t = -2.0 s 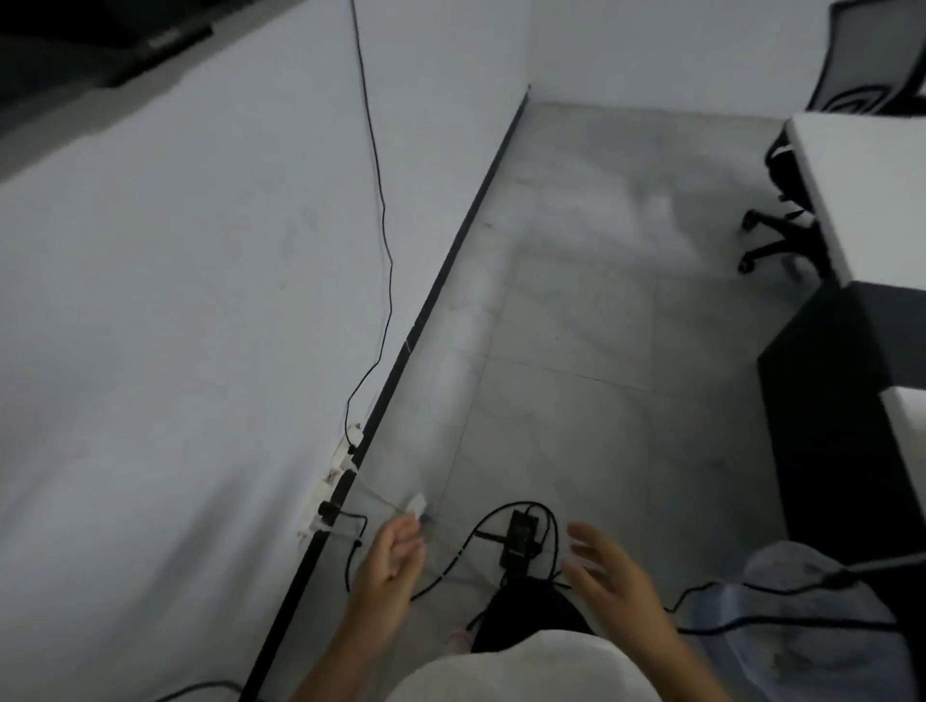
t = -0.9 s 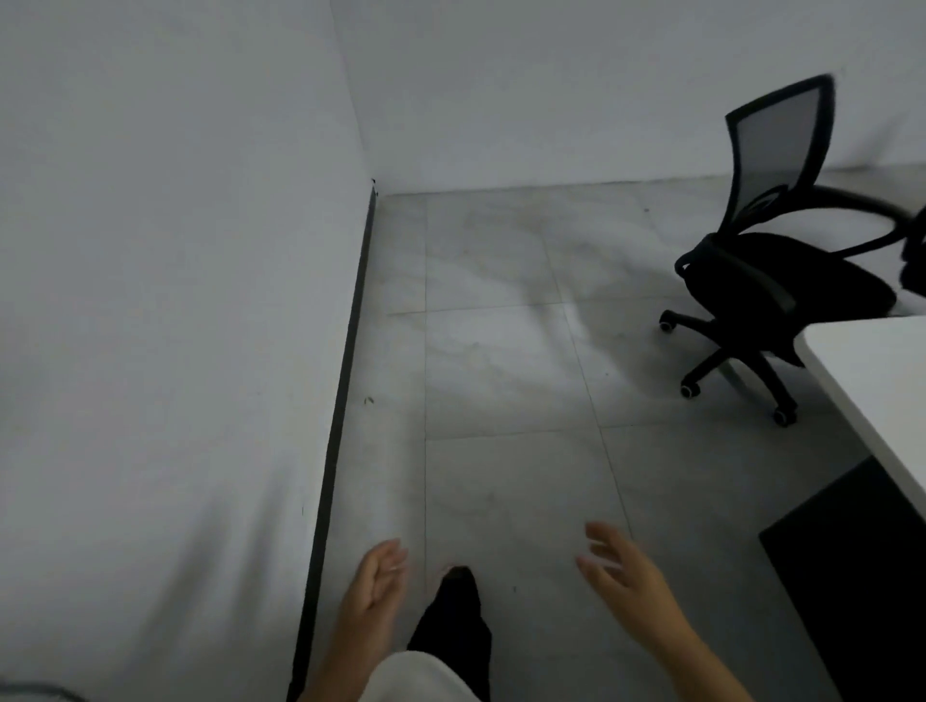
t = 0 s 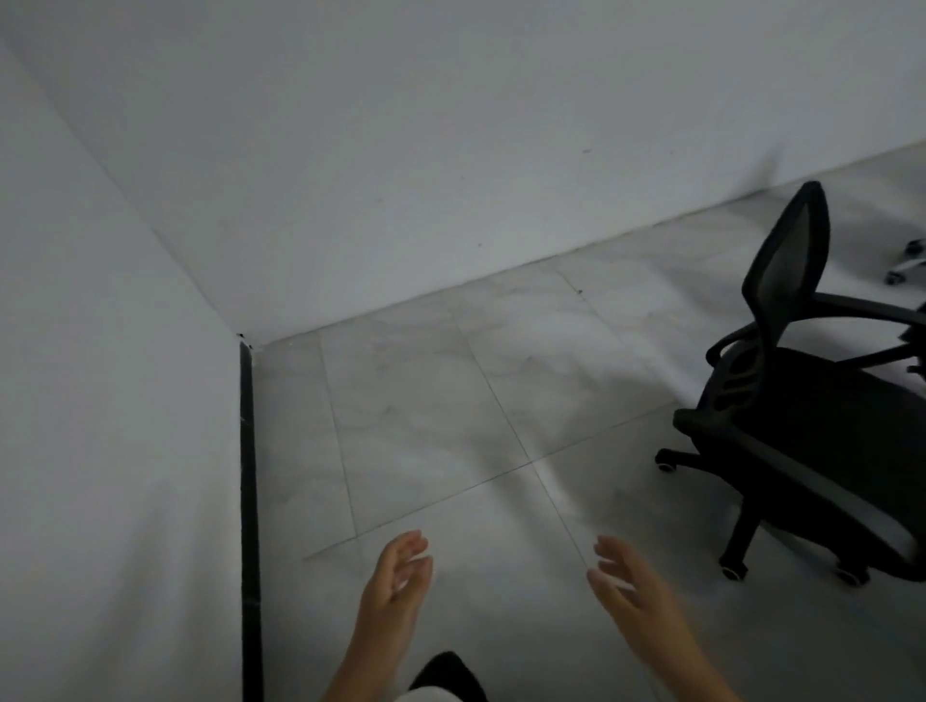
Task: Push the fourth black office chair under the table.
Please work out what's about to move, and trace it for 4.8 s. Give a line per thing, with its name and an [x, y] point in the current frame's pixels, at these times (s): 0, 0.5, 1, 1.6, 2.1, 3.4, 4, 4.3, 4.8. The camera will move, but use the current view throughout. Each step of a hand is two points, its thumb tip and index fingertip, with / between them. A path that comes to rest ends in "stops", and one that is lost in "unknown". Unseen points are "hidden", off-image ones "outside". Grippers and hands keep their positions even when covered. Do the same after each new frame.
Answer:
black mesh office chair with black base: [810, 412] [810, 412] [810, 412] [810, 412] [805, 406] outside outside outside outside
left hand: [431, 571]/[428, 542] [442, 296]/[441, 289] [533, 228]/[535, 220] [652, 180]/[663, 175] [815, 183]/[808, 213] outside outside outside outside
right hand: [584, 582]/[586, 549] [533, 328]/[541, 319] [604, 238]/[613, 238] [709, 209]/[728, 217] [796, 228]/[757, 270] outside outside outside outside

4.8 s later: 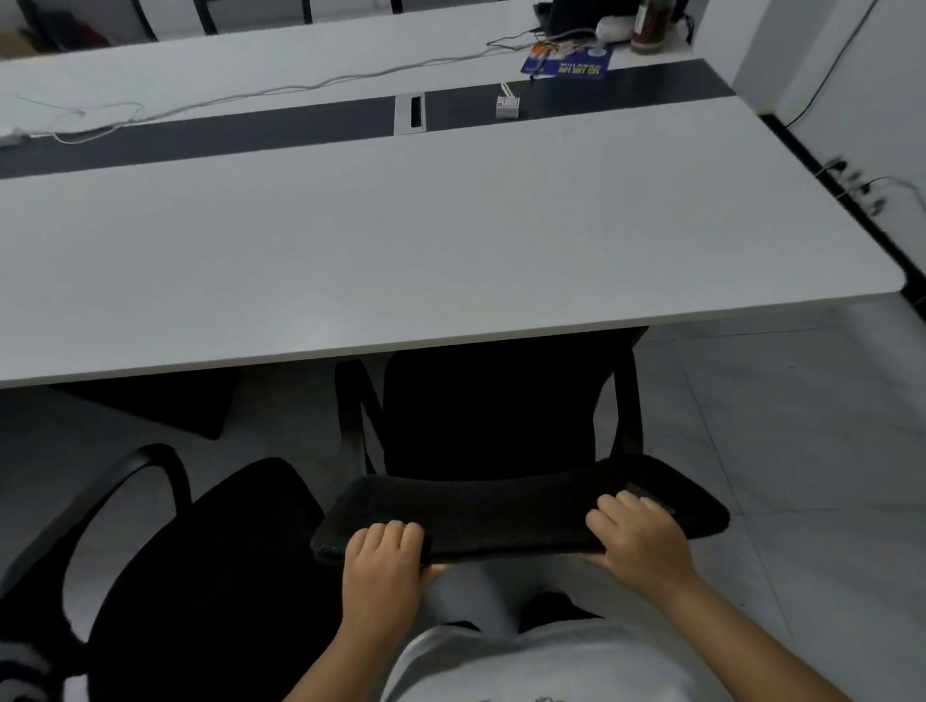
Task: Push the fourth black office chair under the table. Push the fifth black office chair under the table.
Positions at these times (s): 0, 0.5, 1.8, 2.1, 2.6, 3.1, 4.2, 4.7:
black mesh office chair with black base: [495, 449] [493, 433] [499, 389] [437, 403] stops
black mesh office chair with chrome base: [188, 586] [188, 586] [188, 586] [188, 586] [188, 586] [188, 586] [188, 586] [244, 623]
left hand: [454, 539]/[411, 546] [463, 531]/[441, 497] [446, 391]/[417, 369] [441, 513]/[423, 499] outside outside outside outside
right hand: [561, 528]/[602, 524] [570, 483]/[609, 476] [533, 378]/[564, 376] [486, 413]/[497, 421] outside outside unknown

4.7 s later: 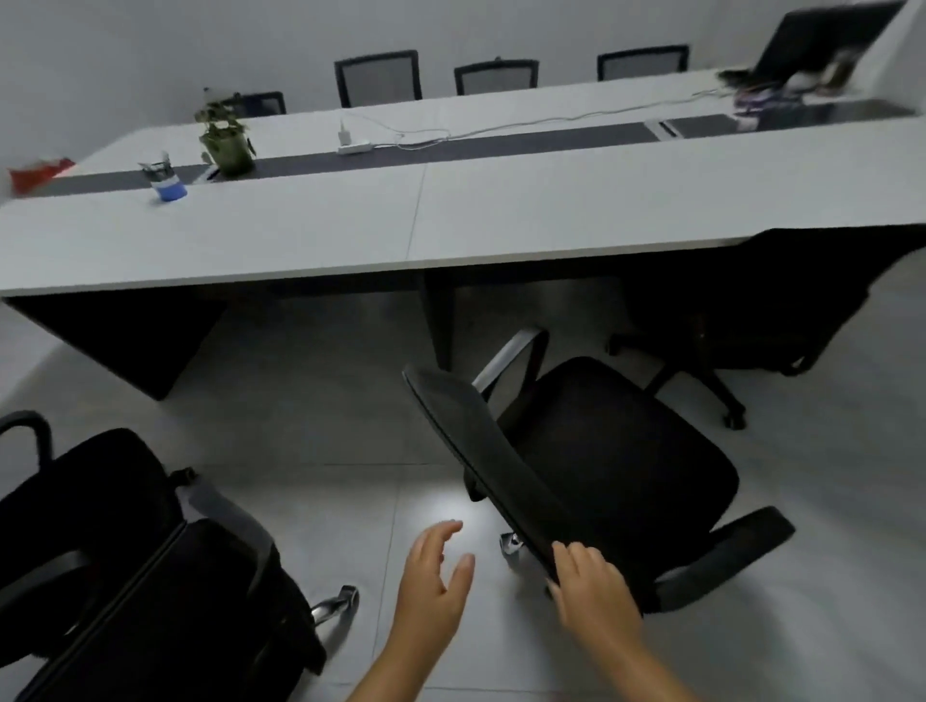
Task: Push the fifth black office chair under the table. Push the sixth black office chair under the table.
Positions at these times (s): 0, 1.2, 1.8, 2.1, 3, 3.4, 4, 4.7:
black mesh office chair with chrome base: [593, 470] [587, 427] [553, 382] [541, 366] [547, 347] [552, 344] outside outside
left hand: [472, 542]/[469, 520] [614, 438]/[567, 452] [534, 342]/[504, 356] [515, 311]/[490, 323] [525, 251]/[501, 257] [531, 247]/[506, 266] [467, 343]/[465, 331] [501, 585]/[495, 587]
right hand: [546, 636]/[555, 577] [710, 482]/[729, 465] [640, 405]/[642, 380] [611, 370]/[614, 347] [617, 250]/[611, 261] [623, 267]/[616, 266] [529, 271]/[536, 291] [462, 433]/[433, 468]

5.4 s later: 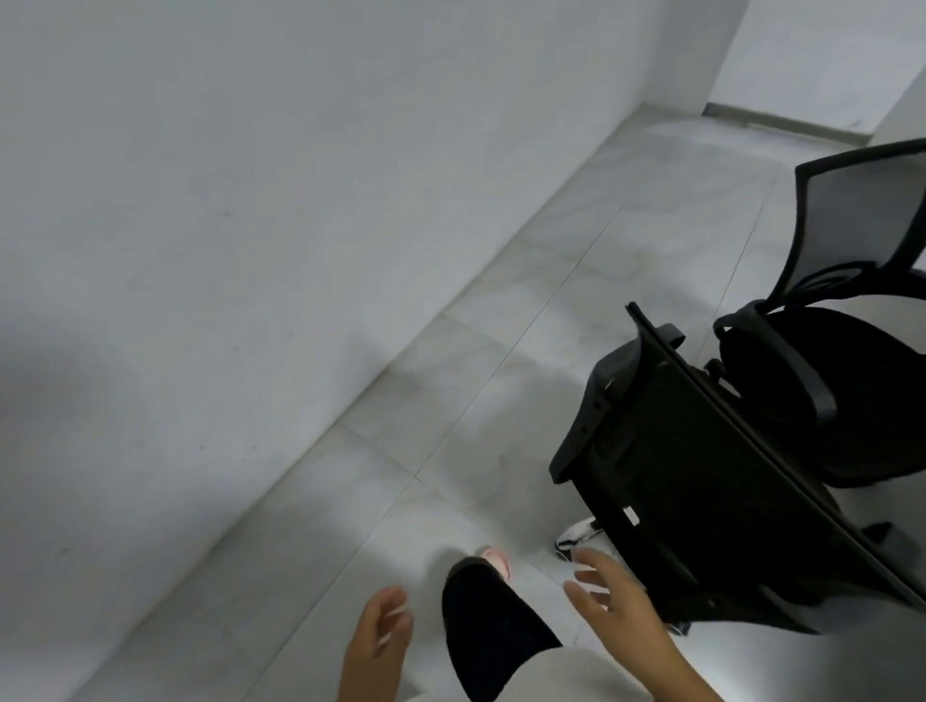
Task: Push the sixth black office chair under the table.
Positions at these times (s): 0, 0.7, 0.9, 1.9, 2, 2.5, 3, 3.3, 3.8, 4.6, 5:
black mesh office chair with white sticker: [709, 492] [709, 492] [709, 492] [648, 474] [643, 472] [641, 494] [684, 554] [751, 604] [882, 700] outside outside
left hand: [406, 617]/[405, 591] [534, 329]/[521, 328] [602, 308]/[618, 286] [621, 318]/[609, 331] [617, 314]/[608, 325] [621, 343]/[615, 347] [690, 403]/[675, 413] [766, 471]/[766, 466] outside outside outside
right hand: [563, 584]/[562, 550] [639, 427]/[661, 411] [731, 408]/[766, 425] [591, 414]/[614, 442] [596, 407]/[599, 446] [594, 454]/[592, 494] [686, 521]/[655, 581] [797, 600]/[764, 667] outside outside outside

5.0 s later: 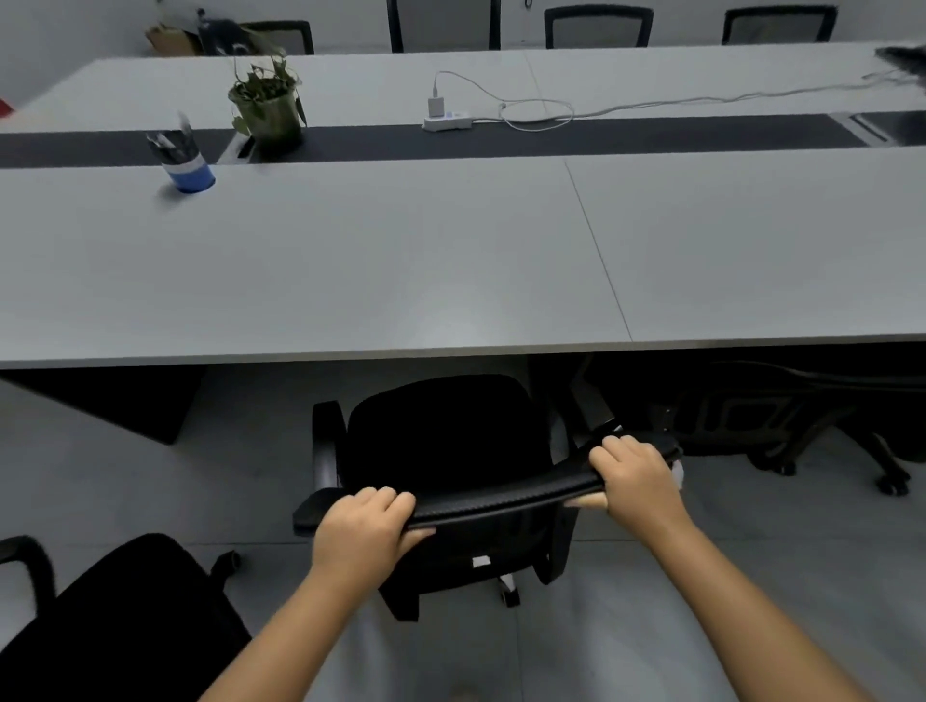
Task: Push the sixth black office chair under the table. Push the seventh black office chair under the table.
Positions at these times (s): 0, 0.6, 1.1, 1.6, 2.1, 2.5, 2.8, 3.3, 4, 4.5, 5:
black mesh office chair with white sticker: [456, 470] [466, 424] [482, 422] [469, 419] [383, 427] stops
left hand: [433, 507]/[397, 514] [416, 377]/[392, 380] [409, 353]/[389, 355] [395, 348]/[393, 357] [372, 537]/[365, 516] outside outside unknown
right hand: [556, 479]/[603, 474] [545, 365]/[564, 366] [511, 357]/[559, 364] [507, 375]/[522, 373] [402, 456]/[385, 451] outside outside unknown

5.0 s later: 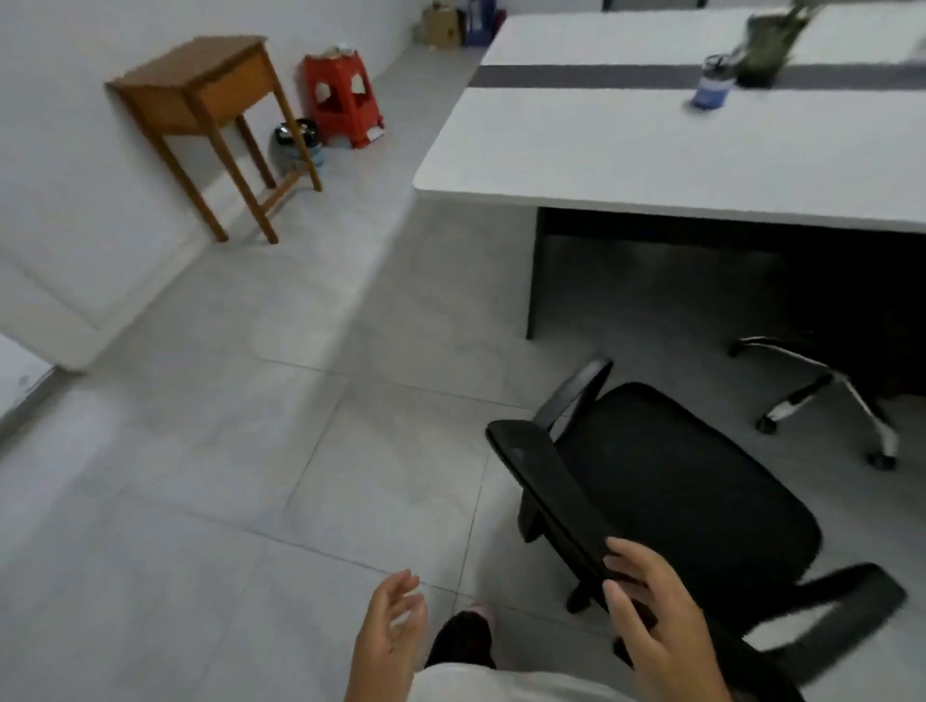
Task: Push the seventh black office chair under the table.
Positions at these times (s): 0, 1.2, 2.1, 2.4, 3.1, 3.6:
black mesh office chair with black base: [673, 514] [673, 472] [673, 358] [682, 338] [666, 327] [650, 318]
left hand: [428, 599]/[418, 579] [664, 493]/[618, 494] [684, 312]/[647, 330] [685, 272]/[646, 295] [697, 236]/[664, 255] [668, 211]/[641, 220]
right hand: [593, 584]/[592, 545] [762, 534]/[782, 561] [767, 327]/[780, 354] [756, 290]/[775, 320] [764, 233]/[780, 258] [728, 219]/[751, 228]

